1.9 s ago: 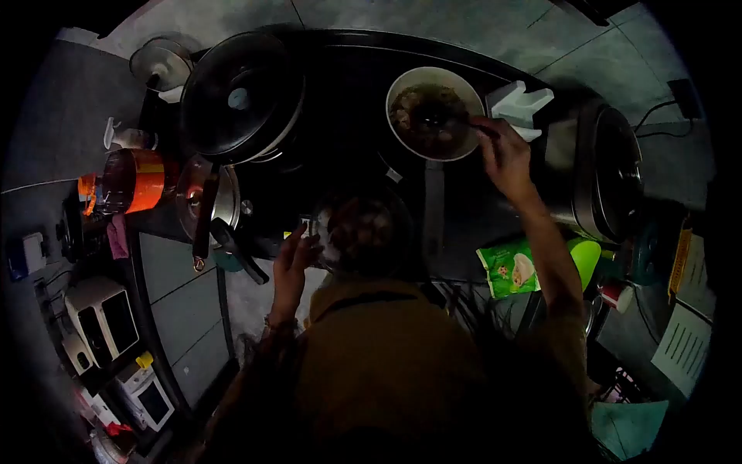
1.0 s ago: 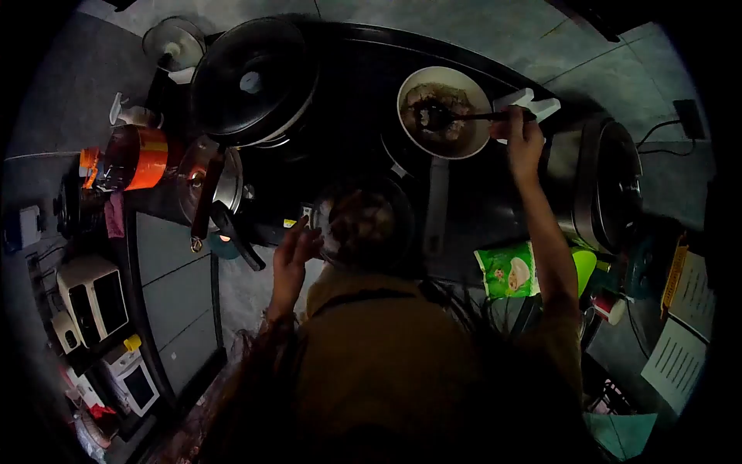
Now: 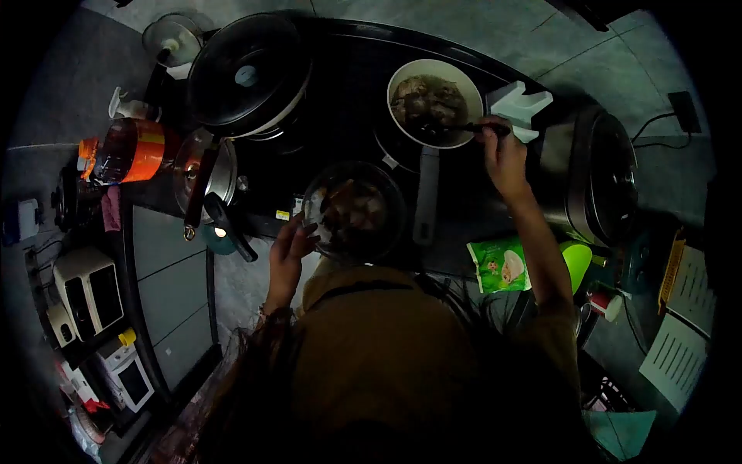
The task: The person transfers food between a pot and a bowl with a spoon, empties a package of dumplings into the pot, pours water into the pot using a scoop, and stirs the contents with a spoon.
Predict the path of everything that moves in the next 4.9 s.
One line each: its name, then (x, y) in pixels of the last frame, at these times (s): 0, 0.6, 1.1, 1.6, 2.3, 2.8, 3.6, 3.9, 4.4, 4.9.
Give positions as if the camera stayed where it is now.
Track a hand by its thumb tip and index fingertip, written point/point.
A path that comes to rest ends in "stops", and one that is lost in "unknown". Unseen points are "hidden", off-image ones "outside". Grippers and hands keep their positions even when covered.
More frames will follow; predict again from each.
black long-handled spoon: (457, 128) (458, 122) (413, 185) (360, 228) (363, 236) (354, 246) (356, 242) (359, 238) (366, 227) (357, 232)
left hand: (301, 230)/(302, 214) (304, 229)/(305, 216) (279, 230)/(283, 222) (290, 224)/(300, 217) (284, 236)/(316, 239) (288, 254)/(304, 246) (289, 255)/(311, 250) (290, 254)/(311, 250) (290, 251)/(313, 248) (289, 247)/(313, 245)
right hand: (481, 130)/(483, 120) (513, 111)/(502, 113) (477, 164)/(468, 163) (392, 255)/(373, 242) (396, 256)/(392, 245) (374, 264)/(372, 251) (380, 264)/(379, 253) (377, 253)/(381, 243) (403, 237)/(392, 231) (380, 254)/(380, 240)

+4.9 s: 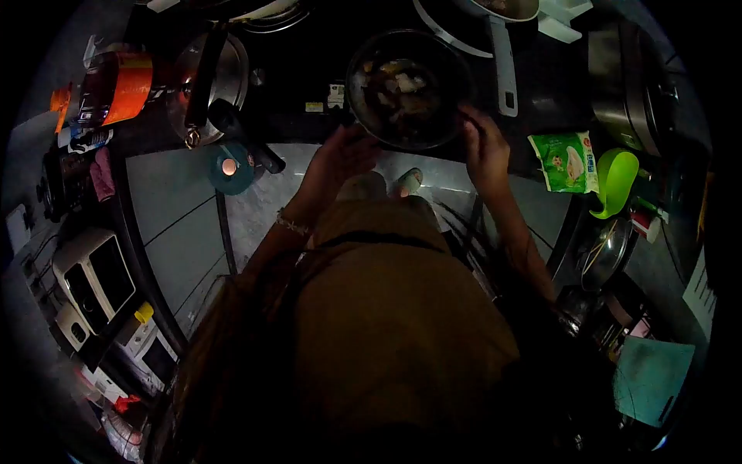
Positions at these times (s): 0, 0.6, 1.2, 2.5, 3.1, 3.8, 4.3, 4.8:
black long-handled spoon: (434, 97) (417, 103) (429, 95) (417, 90) (402, 111) (441, 121) (438, 128) (436, 122)
right hand: (466, 124)/(465, 106) (434, 139)/(429, 119) (476, 112)/(465, 105) (455, 126)/(450, 111) (425, 147)/(419, 130) (459, 160)/(460, 142) (452, 172)/(451, 153) (450, 141)/(454, 133)

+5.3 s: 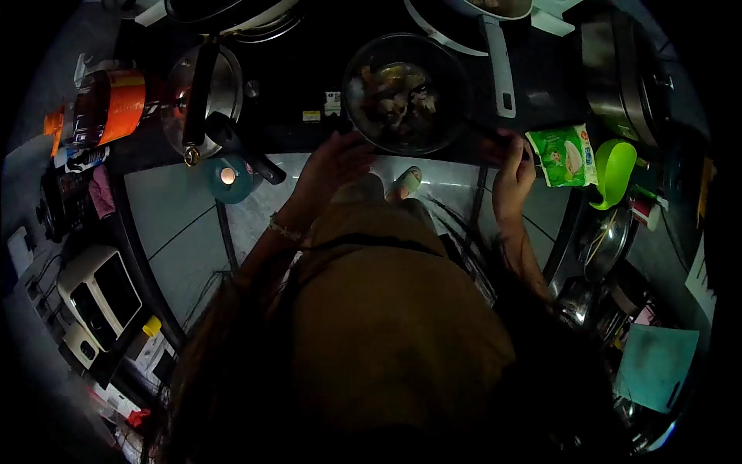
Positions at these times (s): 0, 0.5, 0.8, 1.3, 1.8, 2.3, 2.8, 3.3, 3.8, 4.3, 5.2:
black long-handled spoon: (457, 121) (450, 118) (449, 119) (421, 157) (442, 134) outside outside (444, 127) (438, 127) (432, 126) (432, 146)
right hand: (520, 140)/(501, 131) (500, 140)/(485, 133) (504, 135)/(489, 129) (454, 198)/(443, 189) (503, 154)/(489, 149) (582, 44)/(563, 31) (566, 41)/(561, 22) (464, 166)/(461, 150) (479, 151)/(476, 135) (486, 124)/(473, 119) (482, 163)/(473, 151)

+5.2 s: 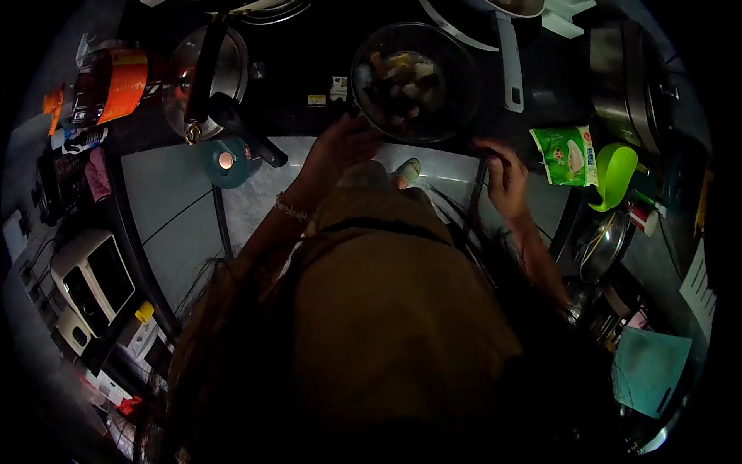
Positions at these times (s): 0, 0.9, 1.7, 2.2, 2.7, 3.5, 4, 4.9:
black long-handled spoon: (441, 135) (437, 110) (441, 131) (436, 127) (442, 121) (472, 76) outside outside
left hand: (343, 115)/(369, 121) (336, 124)/(360, 127) (332, 127)/(358, 128) (327, 133)/(353, 133) (327, 131)/(353, 132) (329, 112)/(363, 115) (320, 71)/(365, 74) (393, 41)/(417, 52)
right hand: (490, 154)/(481, 142) (509, 125)/(487, 118) (485, 151)/(479, 140) (501, 138)/(484, 129) (510, 132)/(491, 126) (565, 89)/(536, 84) unknown

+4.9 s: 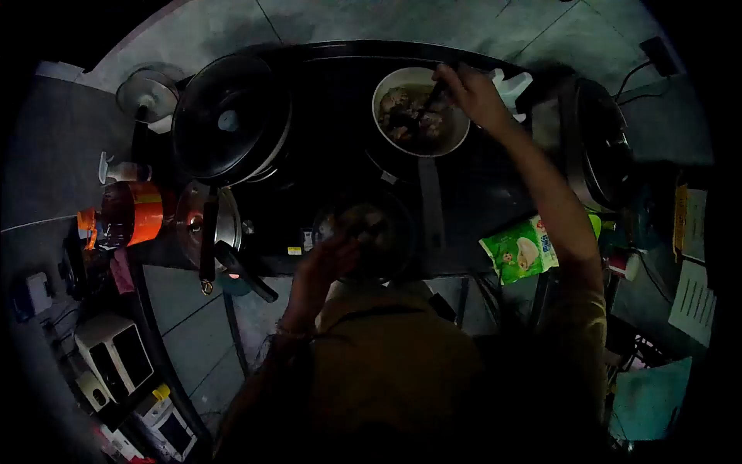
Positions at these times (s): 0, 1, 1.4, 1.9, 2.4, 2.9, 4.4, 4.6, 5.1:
black long-handled spoon: (429, 100) (410, 112) (436, 99) (451, 127) (450, 157) (453, 118) (455, 139) (457, 141) (403, 219)
left hand: (318, 244)/(345, 234) (307, 238)/(332, 229) (307, 241)/(332, 232) (307, 240)/(330, 235) (310, 237)/(333, 229) (312, 241)/(335, 232) (303, 284)/(325, 268) (294, 295)/(317, 279) (239, 309)/(262, 296)
right hand: (442, 72)/(442, 78) (406, 117)/(413, 92) (458, 85)/(453, 76) (492, 143)/(483, 132) (482, 182)/(469, 175) (505, 101)/(490, 102) (512, 126)/(499, 124) (508, 129)/(496, 130) (462, 228)/(452, 217)

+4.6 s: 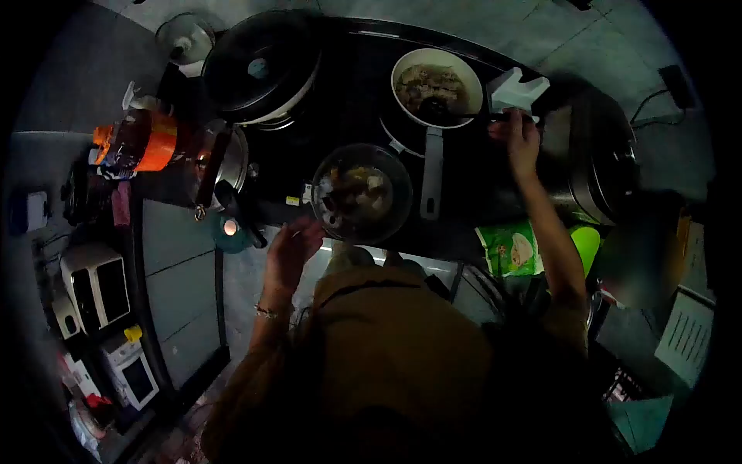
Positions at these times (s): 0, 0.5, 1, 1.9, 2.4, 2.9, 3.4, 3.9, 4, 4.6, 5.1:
black long-handled spoon: (466, 115) (401, 168) (358, 217) (378, 217) (360, 242) (349, 223) (343, 232) (350, 235) (359, 238) (379, 217) (375, 227)
left hand: (282, 226)/(308, 218) (225, 235)/(251, 228) (238, 238)/(263, 235) (258, 245)/(282, 243) unknown
right hand: (515, 111)/(504, 112) (457, 181)/(448, 173) (373, 244)/(364, 229) (404, 236)/(404, 225) (385, 273)/(378, 262) (367, 244)/(364, 233) (364, 257)/(354, 245) (378, 260)/(364, 251) (386, 266)/(371, 260) (403, 253)/(403, 240) (394, 234)/(398, 225)

